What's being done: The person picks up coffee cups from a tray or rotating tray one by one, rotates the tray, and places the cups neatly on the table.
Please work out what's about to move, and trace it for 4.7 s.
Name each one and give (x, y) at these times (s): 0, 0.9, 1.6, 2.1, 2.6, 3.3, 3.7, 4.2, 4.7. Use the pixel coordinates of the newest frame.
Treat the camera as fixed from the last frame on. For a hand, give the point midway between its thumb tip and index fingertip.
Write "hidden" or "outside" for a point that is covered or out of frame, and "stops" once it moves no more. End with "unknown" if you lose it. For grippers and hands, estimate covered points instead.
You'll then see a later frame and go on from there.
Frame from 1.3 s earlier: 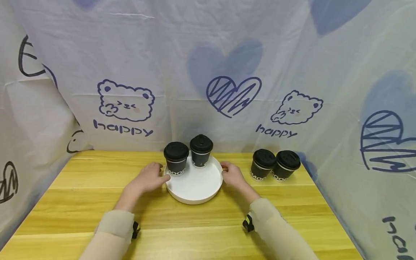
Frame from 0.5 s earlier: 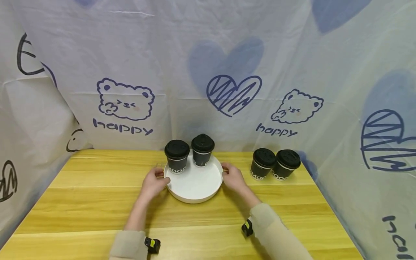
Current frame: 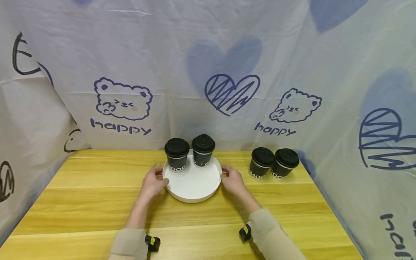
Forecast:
right hand: (220, 168) (219, 164) (218, 169) (218, 174) (221, 171) (220, 171) (219, 173) stops

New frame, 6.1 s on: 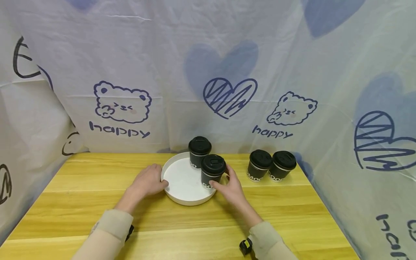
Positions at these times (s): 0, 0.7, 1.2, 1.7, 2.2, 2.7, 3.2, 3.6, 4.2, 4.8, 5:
black lidded coffee cup: (213, 171) (212, 171) (212, 171) (212, 172) (212, 172) (212, 169) (216, 167) (220, 167) (232, 171) (242, 177) (246, 180)
right hand: (216, 170) (213, 168) (212, 168) (211, 168) (210, 167) (211, 166) (214, 164) (219, 164) (228, 168) (237, 173) (240, 175)

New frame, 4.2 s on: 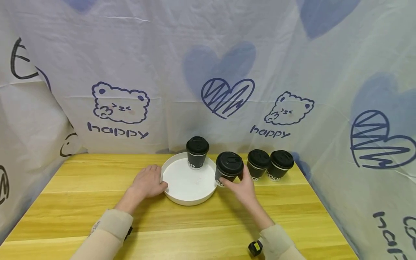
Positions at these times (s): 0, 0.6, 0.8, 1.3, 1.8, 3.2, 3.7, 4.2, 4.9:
black lidded coffee cup: (228, 169) (238, 175) (241, 177) (251, 180) (260, 183) (290, 187) (292, 186) stops
right hand: (226, 167) (235, 173) (239, 175) (247, 177) (256, 180) (284, 184) (287, 182) (290, 182) (291, 171)

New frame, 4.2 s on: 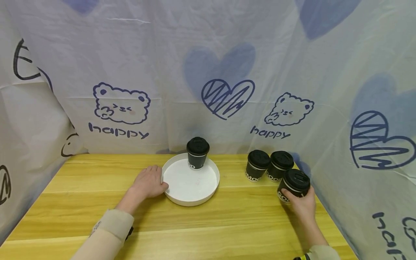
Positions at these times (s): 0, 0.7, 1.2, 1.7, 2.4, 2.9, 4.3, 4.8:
right hand: (290, 182) (291, 171) (277, 164) (255, 167) (227, 173) (218, 173) (216, 176) (215, 179)

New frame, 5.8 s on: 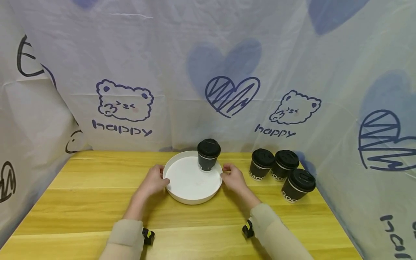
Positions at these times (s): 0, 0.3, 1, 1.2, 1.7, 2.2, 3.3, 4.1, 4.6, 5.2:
black lidded coffee cup: (208, 155) (208, 155) (208, 155) (208, 155) (208, 155) (208, 155) (208, 155) (208, 155) (217, 169) (215, 167)
right hand: (220, 167) (220, 170) (220, 173) (219, 175) (219, 177) (222, 171) (220, 175) (219, 172) (216, 166) (214, 166)

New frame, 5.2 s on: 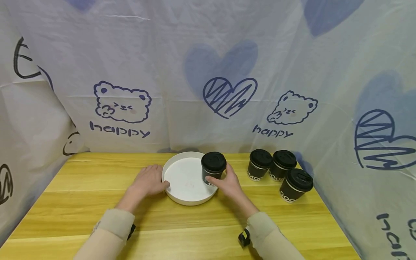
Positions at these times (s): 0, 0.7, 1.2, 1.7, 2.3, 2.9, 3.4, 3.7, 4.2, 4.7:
black lidded coffee cup: (213, 168) (212, 168) (212, 169) (214, 167) (221, 167) (233, 172) (242, 176) (247, 179) (254, 185) (262, 188)
right hand: (213, 166) (212, 165) (212, 166) (213, 164) (218, 163) (227, 166) (236, 170) (242, 173) (249, 177) (256, 180)

